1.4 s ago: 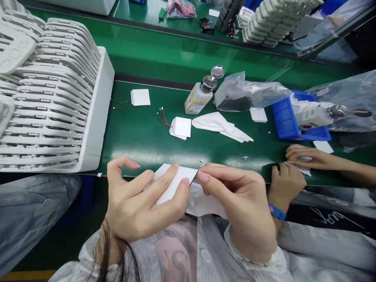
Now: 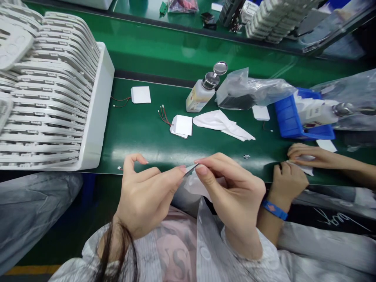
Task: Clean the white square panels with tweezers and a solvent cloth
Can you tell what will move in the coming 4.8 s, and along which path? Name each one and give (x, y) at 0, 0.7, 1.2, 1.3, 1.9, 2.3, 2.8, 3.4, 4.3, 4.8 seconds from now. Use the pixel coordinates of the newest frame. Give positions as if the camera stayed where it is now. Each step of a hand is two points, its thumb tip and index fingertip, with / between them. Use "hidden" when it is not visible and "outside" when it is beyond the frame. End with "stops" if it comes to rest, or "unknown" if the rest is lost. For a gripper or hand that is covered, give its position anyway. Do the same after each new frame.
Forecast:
white square panel with wires: (187, 172) (183, 185) (177, 193) (176, 193) (177, 197) (172, 188) (167, 183) (165, 168) (168, 153) (170, 157)
white wiping cloth: (196, 186) (201, 182) (206, 197) (206, 197) (213, 209) (210, 211) (218, 213) (226, 215) (221, 197) (206, 189)
thin black and white edge strip: (191, 170) (190, 179) (198, 193) (198, 193) (202, 190) (201, 187) (205, 193) (215, 189) (198, 161) (198, 170)
left hand: (176, 175)/(186, 176) (182, 185)/(192, 181) (184, 188)/(186, 181) (184, 187)/(185, 179) (182, 185)/(184, 179) (179, 175)/(174, 170) (173, 168)/(166, 166) (170, 155)/(163, 153) (172, 142)/(164, 141) (176, 146)/(168, 145)
right hand: (195, 167)/(192, 167) (207, 176)/(204, 181) (207, 179)/(208, 192) (208, 179)/(209, 194) (215, 187)/(218, 205) (218, 190)/(220, 207) unknown

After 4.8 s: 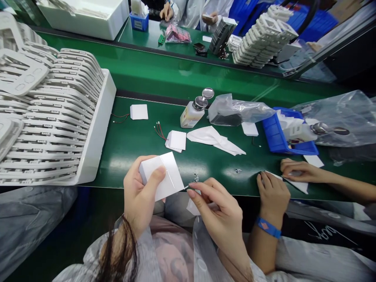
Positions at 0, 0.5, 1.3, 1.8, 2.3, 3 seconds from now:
white square panel with wires: (162, 175) (160, 173) (143, 158) (133, 159) (146, 160) (166, 200)
white wiping cloth: (195, 206) (191, 217) (225, 208) (212, 198) (200, 218) (191, 197)
thin black and white edge strip: (187, 187) (184, 199) (197, 179) (197, 179) (197, 179) hidden
left hand: (167, 166)/(161, 163) (159, 161)/(152, 160) (144, 153)/(140, 151) (137, 153)/(129, 151) (150, 153)/(143, 152) (172, 189)/(170, 184)
right hand: (192, 192)/(187, 186) (189, 203)/(187, 212) (197, 191)/(195, 183) (209, 178)/(208, 180) (197, 191)/(198, 182) (193, 198)/(203, 174)

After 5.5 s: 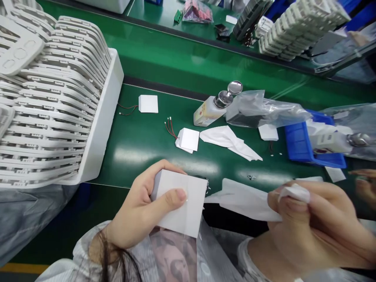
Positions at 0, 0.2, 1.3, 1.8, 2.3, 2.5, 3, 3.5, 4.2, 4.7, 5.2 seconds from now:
white square panel with wires: (180, 202) (184, 179) (180, 146) stops
white wiping cloth: hidden hidden (202, 160) (202, 157) (201, 159) (202, 159) (201, 161) (202, 165) (190, 154) (189, 162) (189, 163)
left hand: (190, 187)/(182, 183) (194, 167)/(186, 165) (183, 142)/(177, 141) (183, 142)/(177, 142) (183, 143)/(178, 142) (183, 143)/(178, 141) (183, 143)/(177, 141) (183, 143)/(178, 139) stops

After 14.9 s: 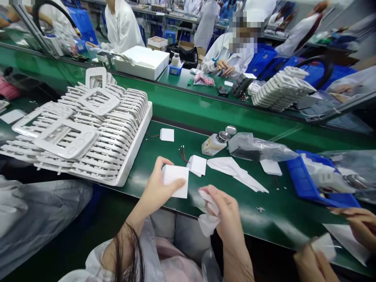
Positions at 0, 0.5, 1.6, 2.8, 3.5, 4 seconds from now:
white square panel with wires: (176, 181) (171, 133) (174, 134) stops
white square panel with wires: (198, 164) (198, 164) (211, 187) (197, 224) (200, 223) (201, 221)
white wiping cloth: (209, 214) (236, 231) hidden (225, 215) (226, 213) (223, 208)
left hand: (185, 179)/(173, 170) (173, 125)/(169, 125) (212, 196)/(211, 189) (202, 220)/(211, 219) (205, 219)/(213, 222) (208, 216)/(214, 219)
right hand: (208, 188)/(202, 196) (250, 208)/(248, 206) unknown

